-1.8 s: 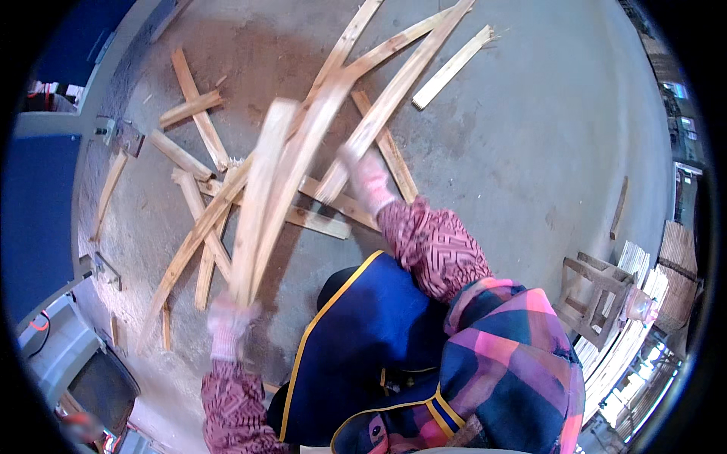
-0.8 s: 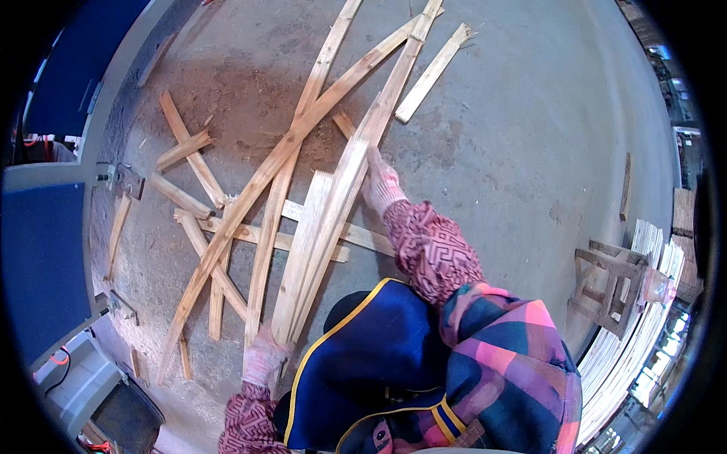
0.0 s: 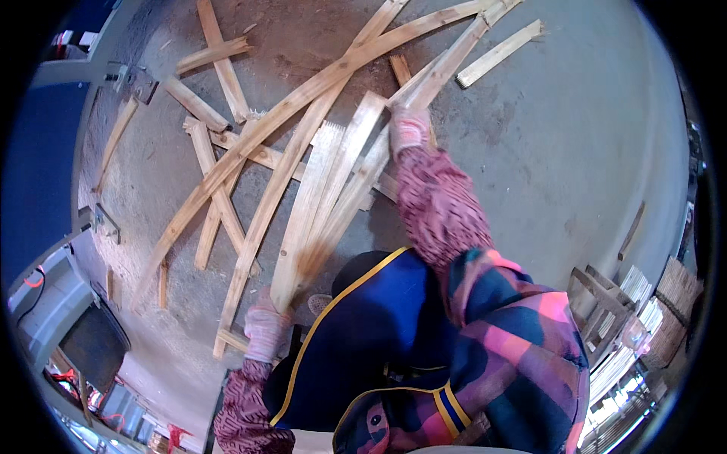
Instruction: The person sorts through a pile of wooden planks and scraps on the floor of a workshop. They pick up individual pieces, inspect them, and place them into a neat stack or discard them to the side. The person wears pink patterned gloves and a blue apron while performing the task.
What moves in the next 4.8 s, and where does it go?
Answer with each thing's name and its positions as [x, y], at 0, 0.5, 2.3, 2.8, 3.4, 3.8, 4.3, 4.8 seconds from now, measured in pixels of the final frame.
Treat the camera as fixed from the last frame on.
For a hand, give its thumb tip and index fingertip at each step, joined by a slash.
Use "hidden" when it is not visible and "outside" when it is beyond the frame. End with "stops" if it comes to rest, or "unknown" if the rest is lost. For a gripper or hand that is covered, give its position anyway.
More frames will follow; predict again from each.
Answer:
bundle of short wooden slats: [318, 204] [279, 209] [148, 336] [277, 321] [297, 319] stops
finger-jointed wooden plank: [445, 66] [481, 39] hidden hidden [500, 33] [495, 14] [482, 14] [483, 24]
left hand: [290, 313]/[273, 297] [278, 318]/[263, 297] [265, 337]/[206, 302] [332, 318]/[311, 311] [334, 317]/[331, 312] [257, 235]/[243, 207] [298, 228]/[285, 197] [317, 207]/[306, 175]
right hand: [390, 105]/[397, 108] [375, 156]/[365, 163] [102, 307]/[100, 257] [287, 161]/[291, 149] [461, 86]/[460, 98] [392, 87]/[391, 97] [341, 105]/[341, 97] [366, 79]/[366, 84]

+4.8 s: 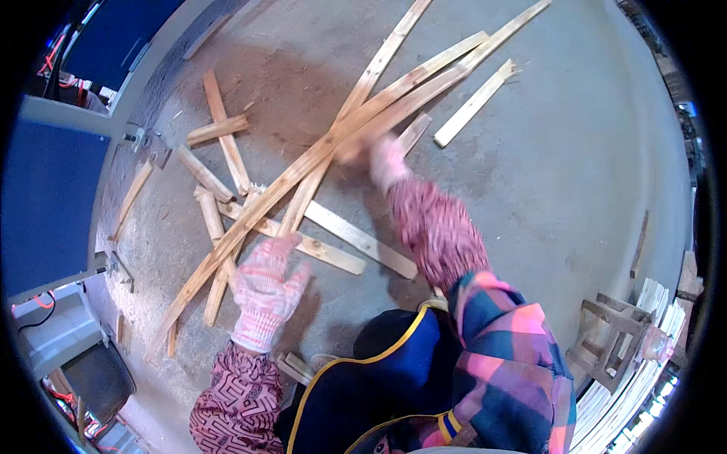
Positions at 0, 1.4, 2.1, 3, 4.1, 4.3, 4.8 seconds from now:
finger-jointed wooden plank: [449, 79] outside [411, 184] [380, 235] [414, 239] [546, 138] [544, 219]
pair of splintered wood pieces: hidden hidden hidden [321, 293] [339, 308] [344, 307] [336, 270]
left hand: [305, 268]/[295, 240] [352, 287]/[361, 261] [330, 274]/[321, 261] [291, 353]/[286, 327] [297, 365]/[302, 352] [285, 370]/[288, 350] [265, 329]/[282, 295]
right hand: [354, 148]/[355, 152] [339, 73]/[287, 27] [251, 337]/[260, 324] [377, 183]/[373, 160] [411, 191]/[429, 193] [466, 192]/[481, 197] [371, 244]/[363, 227]

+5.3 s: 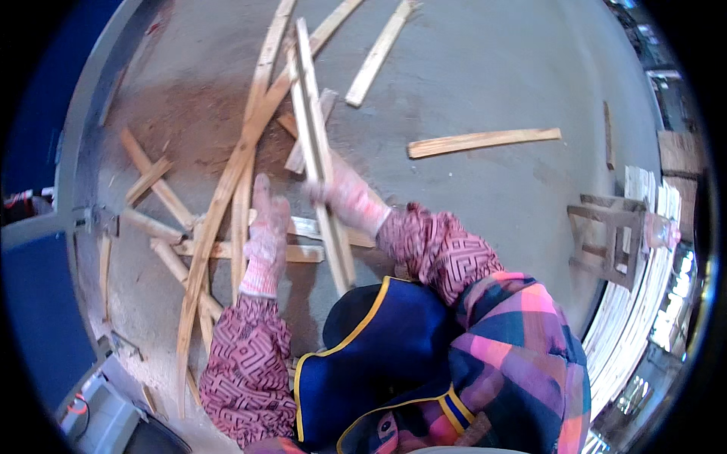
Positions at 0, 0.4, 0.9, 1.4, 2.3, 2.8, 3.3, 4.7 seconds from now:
finger-jointed wooden plank: [485, 140] [498, 140] [463, 139] [321, 61] [187, 383] [201, 378] [196, 367] [143, 397]
pair of splintered wood pieces: [316, 159] [384, 69] stops
left hand: [280, 200]/[270, 186] [283, 249]/[283, 239] [294, 231]/[285, 219] [318, 186]/[273, 149] [130, 294]/[137, 295] [153, 300]/[154, 303] [162, 298]/[170, 307] [129, 317]/[137, 305]
right hand: [301, 189]/[306, 158] [439, 121]/[464, 124] [411, 165]/[411, 155] [301, 282]/[293, 262] [237, 348]/[235, 333] [234, 364]/[245, 351] [227, 366]/[239, 361] [148, 348]/[153, 369]

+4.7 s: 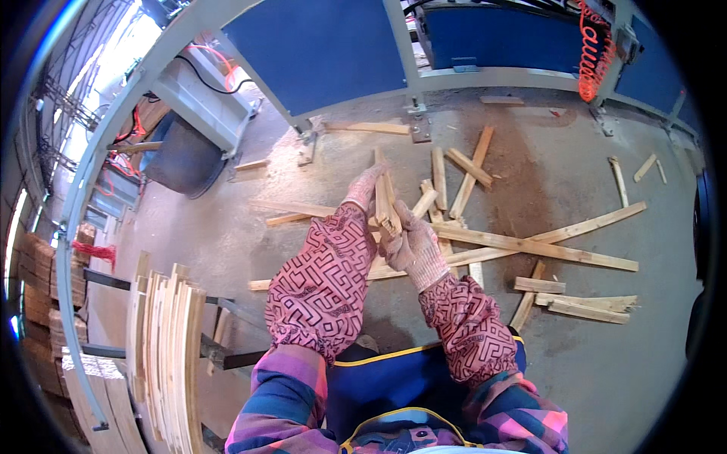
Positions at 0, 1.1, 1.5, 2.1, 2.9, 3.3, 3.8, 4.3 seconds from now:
bundle of short wooden slats: hidden [339, 367] [349, 380] [354, 371] [349, 332] stops
finger-jointed wooden plank: [385, 199] [368, 332] [359, 379] [363, 370] hidden hidden hidden hidden
long pale wooden plank: [477, 255] [477, 255] [477, 255] [477, 255] [429, 236] [461, 272] [476, 286] [489, 283]
left hand: [386, 164]/[391, 169] [338, 410]/[330, 403] [336, 443]/[327, 435] [339, 427]/[322, 421] [339, 311]/[327, 290] [346, 283]/[349, 272] [368, 294]/[366, 288] [384, 301]/[382, 290]
right hand: [404, 199]/[385, 202] [418, 281]/[420, 282] [413, 282]/[415, 283] [429, 282]/[431, 277] [456, 239]/[456, 228] [501, 261]/[500, 250] [483, 258]/[491, 267] [504, 269]/[508, 271]

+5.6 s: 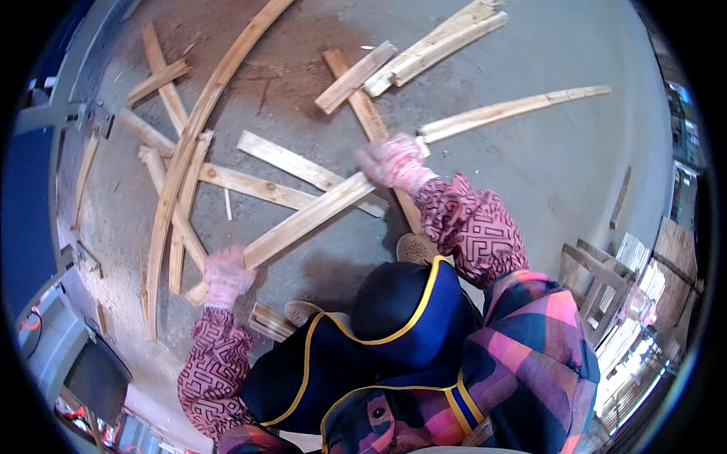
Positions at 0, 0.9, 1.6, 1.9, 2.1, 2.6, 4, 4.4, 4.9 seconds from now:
long pale wooden plank: [312, 216] [313, 204] [293, 221] [339, 186] [367, 178] [642, 166] [502, 217] [548, 228] [510, 236]
narrow jointed plank with broken end: [511, 109] [513, 110] [505, 127] [517, 128] stops
left hand: [255, 266]/[241, 256] [255, 283]/[248, 266] [260, 300]/[262, 293] [290, 278]/[275, 236] [301, 276]/[282, 248] [345, 221]/[332, 191] [344, 252]/[337, 222] [353, 258]/[346, 229] [354, 257]/[346, 238]
right hand: [362, 157]/[378, 160] [438, 133]/[430, 116] [394, 159]/[389, 147] [345, 168]/[341, 166] [378, 148]/[372, 145] [617, 144]/[611, 146] [481, 244]/[483, 245] [539, 227]/[533, 239] [490, 246]/[496, 245]

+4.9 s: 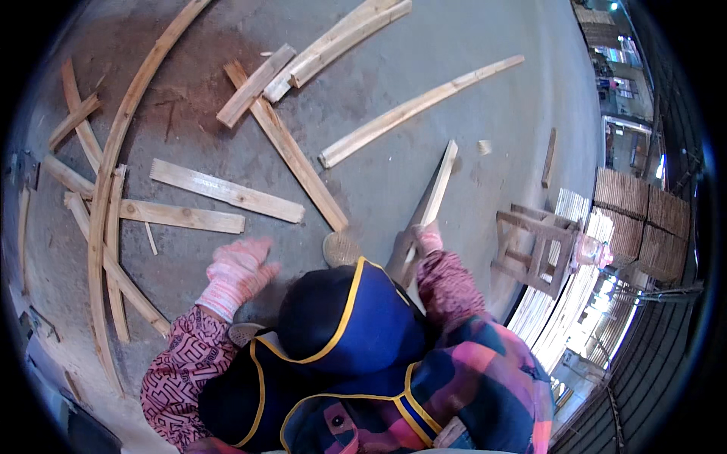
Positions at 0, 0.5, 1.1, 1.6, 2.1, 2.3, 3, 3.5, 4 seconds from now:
long pale wooden plank: [433, 210] [438, 151] [216, 180] [205, 117] outside stops
narrow jointed plank with broken end: [420, 103] [420, 103] [420, 103] [420, 103] [420, 103] [423, 98] [374, 169] [372, 154] [359, 159]
left hand: [276, 268]/[265, 251] [265, 257]/[254, 230] [232, 223]/[221, 207] [222, 233]/[211, 216] [229, 241]/[220, 226] [228, 241]/[221, 228] [250, 308]/[246, 296] [259, 317]/[245, 302] [236, 322]/[228, 310]
right hand: [417, 224]/[423, 222] [430, 144]/[419, 137] [251, 158]/[241, 151] [265, 151]/[275, 135] [348, 130]/[343, 105] [332, 150]/[330, 142] [412, 136]/[417, 141] [375, 120]/[374, 130] [373, 123]/[373, 140]

